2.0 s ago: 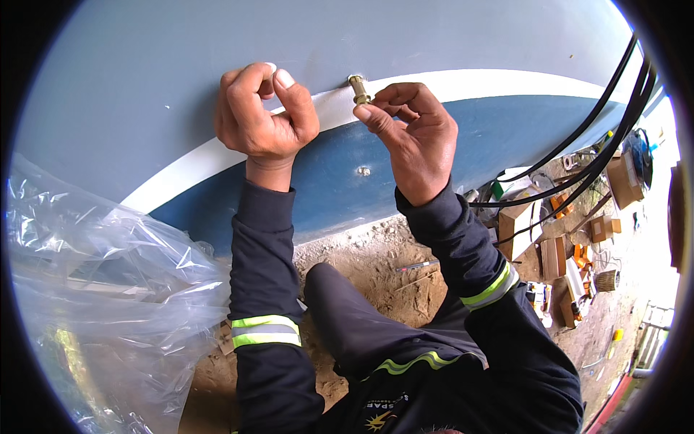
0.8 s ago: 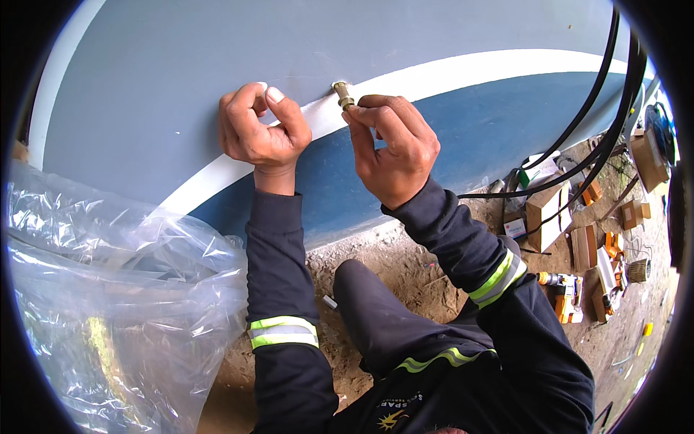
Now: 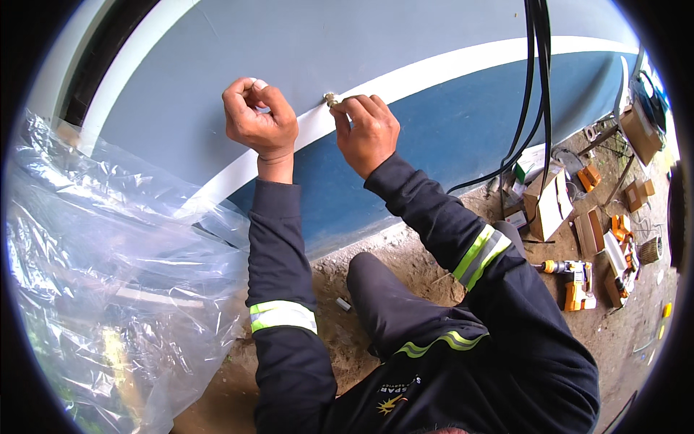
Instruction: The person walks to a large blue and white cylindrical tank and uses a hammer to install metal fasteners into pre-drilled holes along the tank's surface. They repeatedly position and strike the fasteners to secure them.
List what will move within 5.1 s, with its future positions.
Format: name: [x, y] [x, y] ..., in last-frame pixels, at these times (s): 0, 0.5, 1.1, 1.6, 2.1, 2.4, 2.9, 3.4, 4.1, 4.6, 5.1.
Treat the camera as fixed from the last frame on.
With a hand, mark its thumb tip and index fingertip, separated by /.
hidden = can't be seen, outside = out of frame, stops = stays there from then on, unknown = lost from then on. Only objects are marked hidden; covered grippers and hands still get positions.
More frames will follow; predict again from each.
claw hammer with orange and black handle: hidden hidden [521, 329] [523, 331] [548, 296] [430, 228] [382, 148] [402, 162] [423, 171] [382, 135] [408, 159]
left hand: [256, 83]/[253, 84] [247, 83]/[244, 85] [229, 70]/[223, 80] [247, 76]/[239, 77] [226, 54]/[220, 60] [228, 52]/[224, 58] [228, 53]/[225, 65] stops
right hand: [341, 109]/[341, 112] [351, 130]/[352, 118] [508, 348]/[517, 347] [514, 342]/[521, 343] [535, 315]/[538, 308] [427, 238]/[433, 223] [372, 170]/[384, 161] [376, 168]/[388, 160] [385, 158]/[390, 158] [380, 154]/[387, 154] [377, 157]/[387, 152]

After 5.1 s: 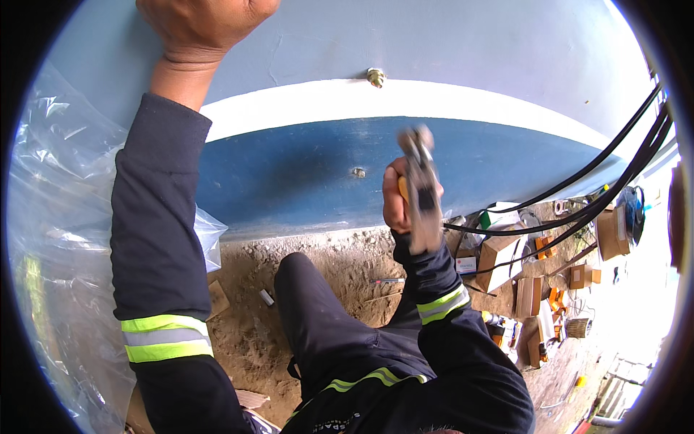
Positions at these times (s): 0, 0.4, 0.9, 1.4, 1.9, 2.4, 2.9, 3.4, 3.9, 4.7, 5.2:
claw hammer with orange and black handle: [415, 189] [415, 185] [411, 165] [383, 147] [390, 158] [470, 289] [454, 373] [461, 371] stops
brass expansion anchor bolt: [421, 367] [421, 367] [421, 367] [421, 367] [421, 367] [421, 367] [421, 367] [421, 367] [421, 367] [424, 364] [472, 307]
left hand: outside outside outside outside outside outside [332, 65]/[325, 52] [290, 17]/[282, 14] [302, 20]/[288, 16] [297, 32]/[294, 30] [310, 49]/[294, 25]
right hand: [378, 170]/[392, 169] [381, 165]/[398, 167] [377, 163]/[394, 164] [377, 160]/[393, 166] [375, 159]/[391, 166] [440, 296]/[447, 289] [433, 379]/[434, 382] [439, 378]/[440, 381] [433, 374]/[439, 376] [415, 369]/[425, 366] [474, 317]/[475, 287]

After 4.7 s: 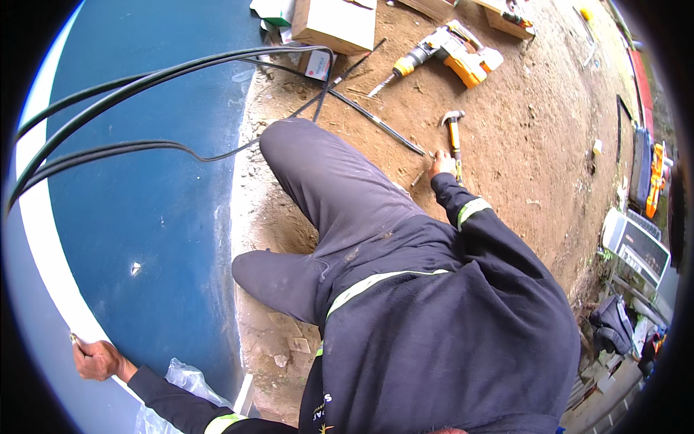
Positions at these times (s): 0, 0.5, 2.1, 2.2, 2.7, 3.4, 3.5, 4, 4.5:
brass expansion anchor bolt: [432, 156] [279, 193] [199, 207] [205, 223] [185, 217] [257, 237] [260, 237] [269, 237] [278, 239]
left hand: [73, 336]/[73, 340] [77, 333]/[73, 349] [144, 252]/[138, 264] [144, 255]/[140, 263] [176, 273]/[175, 276] [160, 275]/[155, 283] [161, 277]/[155, 285] [163, 264]/[140, 271] [163, 246]/[140, 264]
right hand: [431, 167]/[435, 154] [292, 202]/[259, 165] [197, 206]/[190, 197] [204, 221]/[197, 211] [184, 217]/[176, 208] [257, 234]/[249, 225] [259, 234]/[252, 224] [269, 237]/[262, 229] [278, 239]/[271, 232]

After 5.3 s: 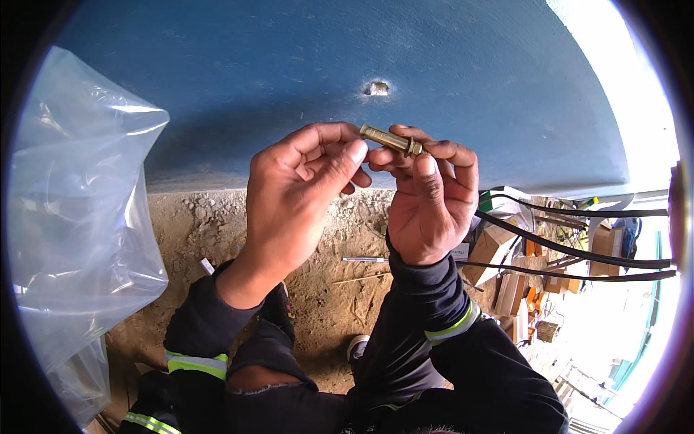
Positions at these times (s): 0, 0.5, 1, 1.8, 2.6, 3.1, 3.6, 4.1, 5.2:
brass expansion anchor bolt: [390, 140] [381, 137] [377, 111] [382, 105] [374, 105] [365, 100] [346, 95] [341, 94] [358, 89]
left hand: [360, 146]/[366, 135] [363, 126]/[379, 127] [365, 97]/[377, 102] [360, 100]/[374, 100] [362, 89]/[370, 97] [353, 83]/[370, 96] [297, 110]/[309, 121] [263, 93]/[270, 117] [241, 76]/[249, 100]
right hand: [428, 161]/[430, 146] [374, 170]/[396, 168] [371, 142]/[388, 144] [382, 129]/[396, 130] [372, 132]/[388, 133] [373, 123]/[385, 128] [358, 121]/[368, 130] [355, 113]/[368, 123] [361, 157]/[397, 142]

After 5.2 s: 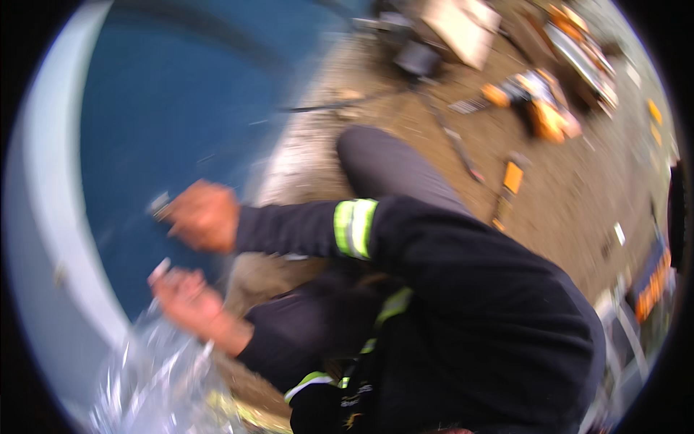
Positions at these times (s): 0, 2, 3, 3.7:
claw hammer with orange and black handle: [511, 182] [228, 214] [232, 228] [217, 234]
left hand: [152, 273]/[160, 267] [108, 258]/[101, 270] stops
right hand: [185, 231]/[175, 219] [244, 196]/[241, 190] [238, 201]/[234, 197] [239, 211]/[236, 202]

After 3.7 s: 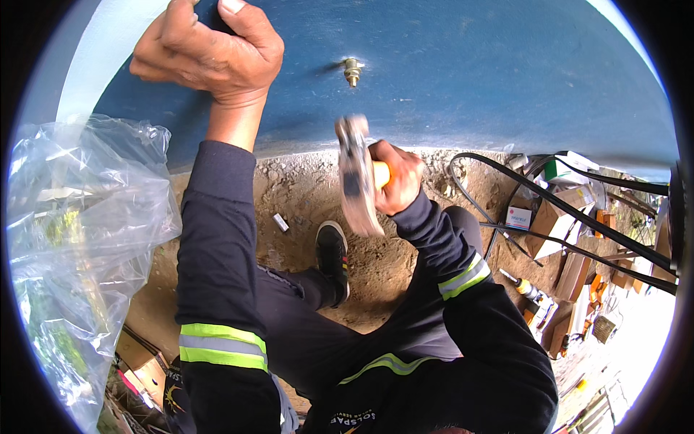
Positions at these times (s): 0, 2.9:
claw hammer with orange and black handle: [369, 176] [413, 209]
right hand: [363, 168]/[373, 159] [414, 159]/[410, 156]

